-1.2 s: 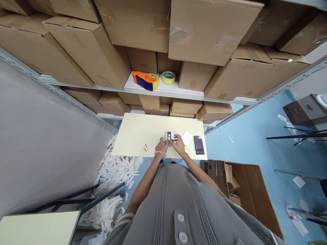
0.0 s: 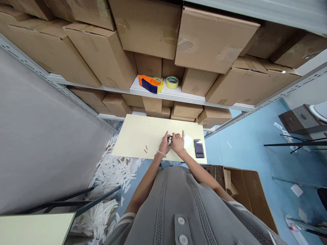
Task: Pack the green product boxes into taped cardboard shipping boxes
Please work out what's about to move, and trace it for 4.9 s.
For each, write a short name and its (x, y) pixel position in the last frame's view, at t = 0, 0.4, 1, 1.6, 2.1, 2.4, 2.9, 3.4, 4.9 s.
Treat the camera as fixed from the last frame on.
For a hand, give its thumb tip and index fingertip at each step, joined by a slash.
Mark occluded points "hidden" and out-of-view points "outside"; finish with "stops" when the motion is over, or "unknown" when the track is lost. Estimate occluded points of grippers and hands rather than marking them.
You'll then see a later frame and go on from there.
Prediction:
mint green bottle: (170, 140) (168, 140) (182, 132) (183, 140) (179, 135) (182, 144) (209, 140) (187, 143) (181, 142)
left hand: (170, 145)/(167, 132) (170, 143)/(166, 133) (173, 144)/(167, 134) (171, 142)/(172, 138) (174, 150)/(175, 141) (175, 156)/(183, 149) (180, 153)/(171, 136) (183, 151)/(183, 143) (175, 151)/(172, 135)
right hand: (171, 143)/(171, 135) (169, 143)/(170, 134) (192, 132)/(199, 121) (200, 134)/(199, 128) (205, 126)/(190, 128) (197, 129)/(188, 132) (193, 134)/(188, 134) (200, 127)/(193, 126) (189, 133)/(189, 134)

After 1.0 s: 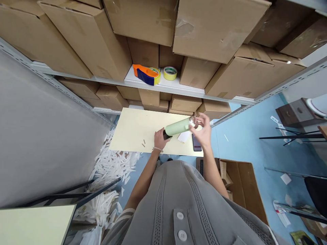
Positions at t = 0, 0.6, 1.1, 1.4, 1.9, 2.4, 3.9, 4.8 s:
mint green bottle: (180, 127) (181, 134) (177, 130) (180, 138) (207, 134) (185, 137) (179, 136) (168, 131)
left hand: (171, 138)/(165, 128) (169, 137)/(169, 133) (171, 145)/(173, 135) (172, 150)/(181, 144) (178, 147)/(169, 131) (181, 145)/(181, 137) (173, 145)/(170, 129) (167, 138)/(164, 130)
right hand: (190, 126)/(198, 115) (199, 129)/(197, 123) (204, 121)/(188, 122) (196, 124)/(186, 126) (191, 129)/(187, 128) (198, 121)/(192, 120) (188, 128)/(188, 128) (167, 132)/(169, 126)

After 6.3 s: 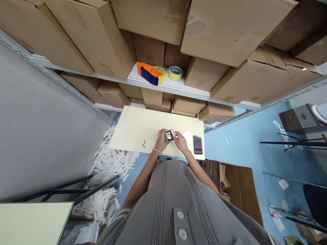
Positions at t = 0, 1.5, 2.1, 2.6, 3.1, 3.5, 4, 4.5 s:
green product box with pink picture: (169, 136) (169, 143) (146, 123) (133, 112) stops
left hand: (171, 141)/(168, 131) (172, 147)/(166, 140) (143, 123)/(142, 122) (124, 108)/(124, 109) (108, 138)/(108, 136) (116, 240)/(110, 236) outside outside
right hand: (174, 136)/(174, 133) (176, 144)/(175, 140) (147, 118)/(147, 116) (131, 107)/(131, 110) (143, 127)/(142, 127) (162, 149)/(159, 152) (98, 243)/(95, 241) outside

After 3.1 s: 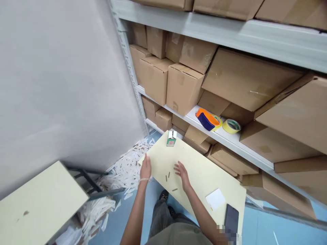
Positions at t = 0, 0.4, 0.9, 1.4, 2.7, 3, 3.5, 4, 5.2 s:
left hand: (149, 157)/(148, 154) outside unknown
right hand: (181, 163)/(178, 161) (191, 203)/(184, 203) outside outside outside unknown

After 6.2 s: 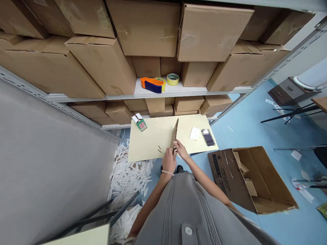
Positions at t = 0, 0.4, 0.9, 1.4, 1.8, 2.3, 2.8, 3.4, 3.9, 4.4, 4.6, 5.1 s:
small brown cardboard shipping box: (174, 136) (176, 138) (173, 139) (169, 136) (164, 143) (168, 141) (168, 141) (170, 138) (175, 138) stops
left hand: (174, 152)/(174, 151) (175, 146)/(173, 144) (168, 142)/(167, 137) (160, 141)/(151, 137) (160, 146)/(155, 139) (164, 139)/(159, 135) (161, 139)/(157, 134) (162, 142)/(153, 131) (166, 144)/(160, 134) (166, 143)/(165, 133) (168, 142)/(167, 134) (171, 139)/(168, 137)
right hand: (175, 142)/(174, 139) (176, 142)/(175, 140) (181, 143)/(180, 139) (191, 133)/(187, 133) (182, 137)/(179, 137) (180, 152)/(181, 147) (180, 152)/(183, 149) (188, 144)/(187, 145) (193, 138)/(192, 141) (191, 142)/(189, 142) (186, 142)/(188, 142) (182, 141)/(187, 138)

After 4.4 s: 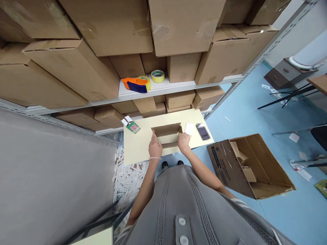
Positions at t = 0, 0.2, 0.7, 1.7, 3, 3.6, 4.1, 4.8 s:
left hand: (158, 143)/(156, 134) (160, 142)/(158, 134) (162, 139)/(159, 136) (160, 136)/(161, 137) (161, 132)/(161, 127) (161, 132)/(163, 133) stops
right hand: (183, 139)/(181, 139) (178, 140)/(180, 139) (173, 140)/(179, 135) (181, 136)/(180, 137) (172, 143)/(166, 127) (172, 139)/(167, 130) (172, 140)/(168, 131) (170, 143)/(168, 131)

